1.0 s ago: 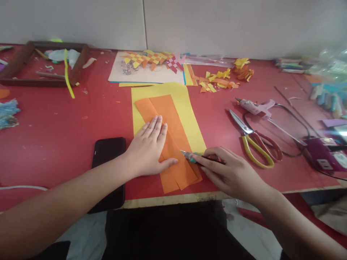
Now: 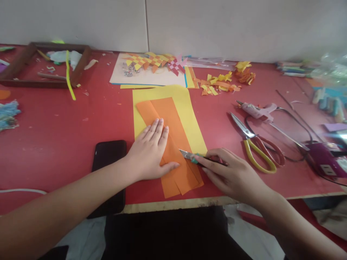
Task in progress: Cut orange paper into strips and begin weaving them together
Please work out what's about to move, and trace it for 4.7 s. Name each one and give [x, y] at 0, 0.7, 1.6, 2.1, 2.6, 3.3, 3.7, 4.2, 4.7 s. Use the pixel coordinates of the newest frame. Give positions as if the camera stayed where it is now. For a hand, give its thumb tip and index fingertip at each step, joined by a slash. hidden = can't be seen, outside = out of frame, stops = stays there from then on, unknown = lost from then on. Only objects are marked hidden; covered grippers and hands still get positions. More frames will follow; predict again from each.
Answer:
craft knife with black and teal handle: [202, 160] [197, 154] [194, 151] [197, 152] [202, 159] [195, 155] [198, 155] [192, 151] [195, 151]
long orange paper strip: [168, 146] [168, 146] [168, 146] [167, 146] [170, 154] [170, 151] stops
right hand: [208, 167]/[195, 158] [203, 161]/[189, 153] [201, 156]/[188, 148] [203, 158]/[191, 150] [209, 166]/[195, 158] [199, 161]/[185, 153] [204, 160]/[192, 152] [196, 155]/[183, 147] [201, 155]/[188, 146]

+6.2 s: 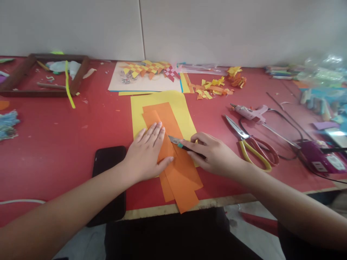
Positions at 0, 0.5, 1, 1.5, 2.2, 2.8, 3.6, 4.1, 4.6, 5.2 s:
craft knife with black and teal handle: [189, 147] [192, 146] [198, 150] [197, 152] [183, 143] [183, 142] [179, 139] [179, 138] [179, 136] [172, 129]
right hand: [192, 150]/[181, 143] [197, 149]/[186, 141] [204, 153]/[193, 146] [204, 156]/[191, 151] [188, 145]/[176, 139] [186, 145]/[176, 138] [181, 142]/[171, 133] [181, 140]/[171, 132] [182, 139]/[172, 130] [173, 132]/[165, 123]

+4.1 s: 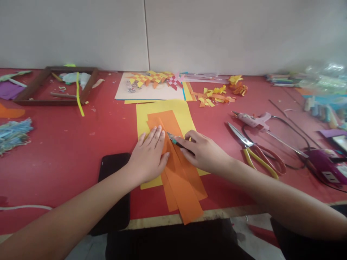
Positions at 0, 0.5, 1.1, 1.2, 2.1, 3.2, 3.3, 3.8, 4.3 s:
craft knife with black and teal handle: [183, 145] [183, 143] [176, 136] [176, 137] [176, 132] [178, 125] [188, 120] [214, 124] [220, 125]
right hand: [184, 147]/[175, 139] [185, 146]/[176, 137] [177, 139]/[169, 130] [178, 139]/[169, 130] [178, 134]/[170, 127] [181, 127]/[172, 119] [190, 124]/[182, 115] [213, 124]/[210, 120] [175, 157]/[171, 140]

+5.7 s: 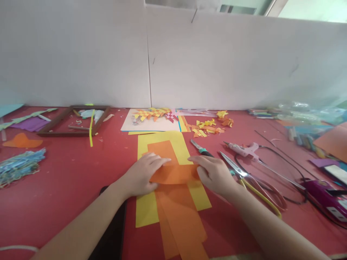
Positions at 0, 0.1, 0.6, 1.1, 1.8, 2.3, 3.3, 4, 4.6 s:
long orange paper strip: [182, 174] [185, 170] [194, 167] [204, 176] [204, 167] [204, 166] [201, 159] [200, 159] [197, 160]
bunch of small silver metal pieces: [136, 120] [136, 120] [136, 120] [136, 120] [136, 120] [136, 120] [136, 119] [135, 124] [131, 127]
left hand: [155, 181]/[172, 161] [155, 177]/[170, 159] [165, 168]/[165, 161] [164, 165]/[166, 161] [170, 165]/[172, 160] [175, 175]/[173, 169] [131, 124]/[133, 123] [131, 131]/[134, 131] [170, 165]/[166, 153]
right hand: [202, 165]/[189, 160] [206, 162]/[193, 156] [185, 170]/[186, 151] [174, 177]/[167, 164] [177, 171]/[172, 172] [178, 172]/[174, 174] [175, 175]/[173, 177] [179, 173]/[172, 175] [178, 175]/[172, 175]

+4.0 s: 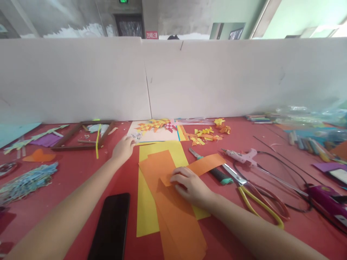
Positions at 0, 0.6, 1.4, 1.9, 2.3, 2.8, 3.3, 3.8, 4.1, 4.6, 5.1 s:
long orange paper strip: [196, 168] [193, 168] [202, 174] [198, 166] [184, 156] [197, 163] [199, 163] [202, 162] [201, 164] [201, 160] [202, 160]
left hand: [133, 143]/[135, 142] [168, 174]/[165, 162] [167, 175]/[173, 169] [175, 182]/[175, 182] [166, 169]/[165, 171] [173, 178]/[168, 178] [175, 177]/[172, 175] [180, 183]/[176, 175] [177, 180]/[175, 178] [176, 178]/[175, 178] [175, 176]/[175, 177]
right hand: [178, 182]/[171, 184] [176, 184]/[170, 184] [175, 185]/[171, 183] [179, 178]/[177, 179] [174, 181]/[176, 185] [177, 178]/[180, 179] [177, 175]/[181, 180] stops

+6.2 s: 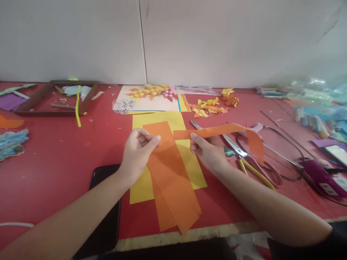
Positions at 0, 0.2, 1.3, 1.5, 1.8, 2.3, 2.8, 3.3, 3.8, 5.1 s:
long orange paper strip: [222, 129] [217, 134] [200, 132] [211, 123] [214, 122] [210, 123] [202, 127] [200, 127] [192, 138] [183, 146]
left hand: [161, 136]/[149, 136] [178, 152]/[171, 148] [173, 150]/[164, 151] [173, 156]/[168, 154] [179, 157]/[171, 161] [180, 157]/[170, 158] [178, 159]/[176, 154] [179, 160]/[181, 161] [179, 165]/[184, 165] [178, 166]/[184, 159]
right hand: [189, 135]/[193, 144] [180, 147]/[185, 154] [185, 141]/[186, 145] [183, 145]/[184, 149] [177, 154]/[176, 155] [180, 150]/[183, 153] [184, 145]/[184, 147] [181, 147]/[183, 148] [182, 148]/[184, 150] [180, 147]/[186, 153]

